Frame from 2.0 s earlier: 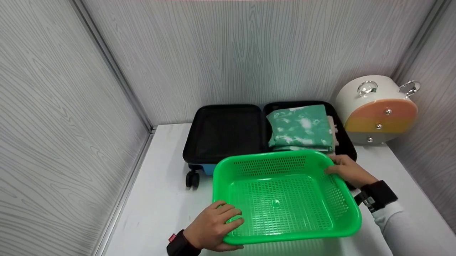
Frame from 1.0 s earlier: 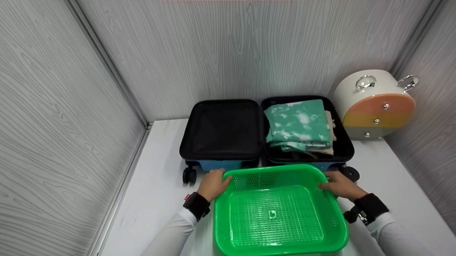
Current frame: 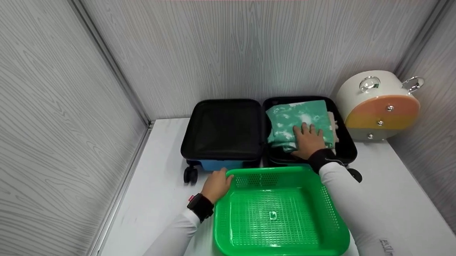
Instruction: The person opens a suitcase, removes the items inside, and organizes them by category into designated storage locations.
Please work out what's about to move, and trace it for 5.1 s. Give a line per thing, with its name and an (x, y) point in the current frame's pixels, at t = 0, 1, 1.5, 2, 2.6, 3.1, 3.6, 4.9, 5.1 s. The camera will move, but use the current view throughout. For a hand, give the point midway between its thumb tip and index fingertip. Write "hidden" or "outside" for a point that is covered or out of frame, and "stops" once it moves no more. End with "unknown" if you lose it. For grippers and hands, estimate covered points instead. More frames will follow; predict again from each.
green tie-dye garment: (299, 125) (304, 108) (289, 118) (260, 147) (272, 182) (267, 201) (261, 208) (266, 211) (264, 217)
left hand: (228, 170) (226, 172) (231, 164) (235, 131) (257, 166) (253, 187) (245, 183) (249, 182) (247, 164)
right hand: (290, 136) (319, 113) (314, 112) (279, 149) (280, 192) (271, 220) (258, 234) (272, 188) (288, 148)

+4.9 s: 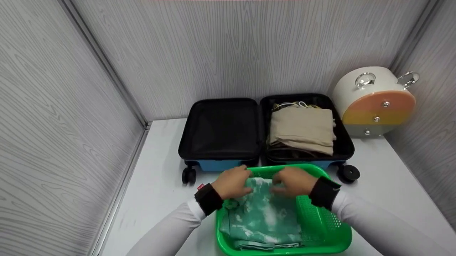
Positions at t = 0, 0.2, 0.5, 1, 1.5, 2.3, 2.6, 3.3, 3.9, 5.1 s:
green tie-dye garment: (262, 214) (255, 241) stops
beige folded garment: (302, 129) (302, 129) (302, 129) (301, 128) (301, 126) (284, 121) (265, 138) (269, 159) (265, 176) (273, 206)
left hand: (248, 181) (246, 163) (241, 161) (242, 161) (241, 161) (255, 135) (252, 126) (254, 131) (251, 136) (234, 181)
right hand: (271, 186) (286, 146) (297, 131) (288, 130) (298, 124) (297, 119) (276, 138) (285, 132) (280, 163) (287, 188)

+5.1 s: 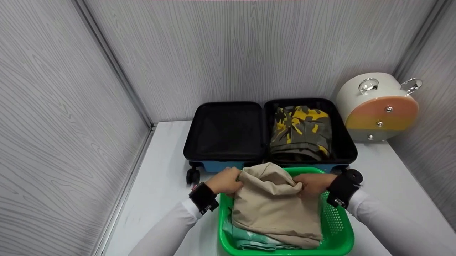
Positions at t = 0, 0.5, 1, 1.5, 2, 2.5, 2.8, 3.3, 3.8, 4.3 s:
left hand: (238, 182) (242, 174) (250, 195) (249, 199) (250, 198) (247, 166) (242, 163) stops
right hand: (290, 190) (288, 182) (283, 204) (279, 198) (310, 131) (324, 132) (318, 137) (318, 134) (317, 135) (311, 125)

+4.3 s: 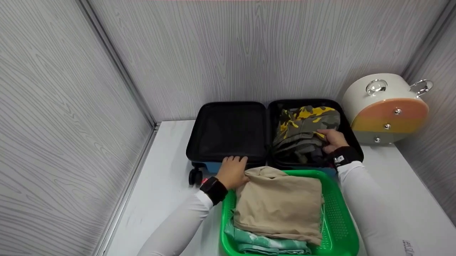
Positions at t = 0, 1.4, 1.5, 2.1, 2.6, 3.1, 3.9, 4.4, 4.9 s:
yellow and gray camouflage garment: (306, 132) (282, 136) (280, 140) (279, 163) (283, 200) (280, 209) stops
left hand: (246, 164) (247, 132) (247, 132) (244, 146) (250, 177) (241, 193) (253, 205) (252, 204) (224, 187)
right hand: (316, 126) (298, 129) (299, 136) (313, 145) (308, 179) (306, 186) (286, 209) (283, 213) (313, 176)

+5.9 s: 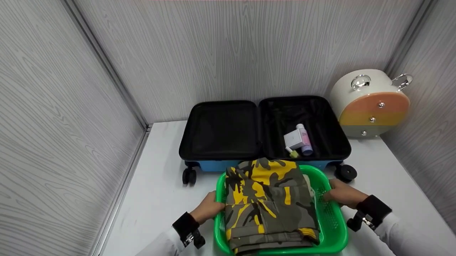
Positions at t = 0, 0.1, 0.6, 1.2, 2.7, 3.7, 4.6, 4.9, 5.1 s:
green plastic basket: (281, 210) (281, 210) (277, 206) (265, 192) (172, 146) (148, 143) (151, 140) stops
yellow and gray camouflage garment: (271, 205) (270, 205) (266, 200) (254, 186) (162, 142) (143, 143) (148, 141) stops
left hand: (224, 201) (224, 201) (217, 192) (204, 183) (132, 170) (131, 167) (135, 161) (160, 141) (199, 144)
right hand: (317, 194) (318, 194) (316, 184) (308, 169) (306, 157) stops

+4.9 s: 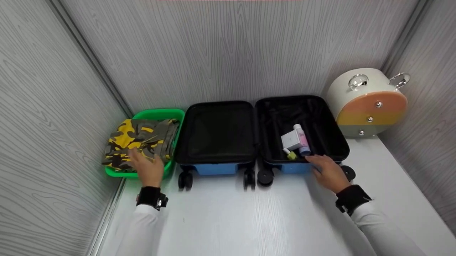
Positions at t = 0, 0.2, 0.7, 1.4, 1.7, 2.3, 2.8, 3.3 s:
left hand: (154, 145) (195, 148) (223, 155) (222, 162) stops
right hand: (306, 159) (305, 158) (305, 157) (306, 157) (323, 133) (358, 97) (361, 85) unknown

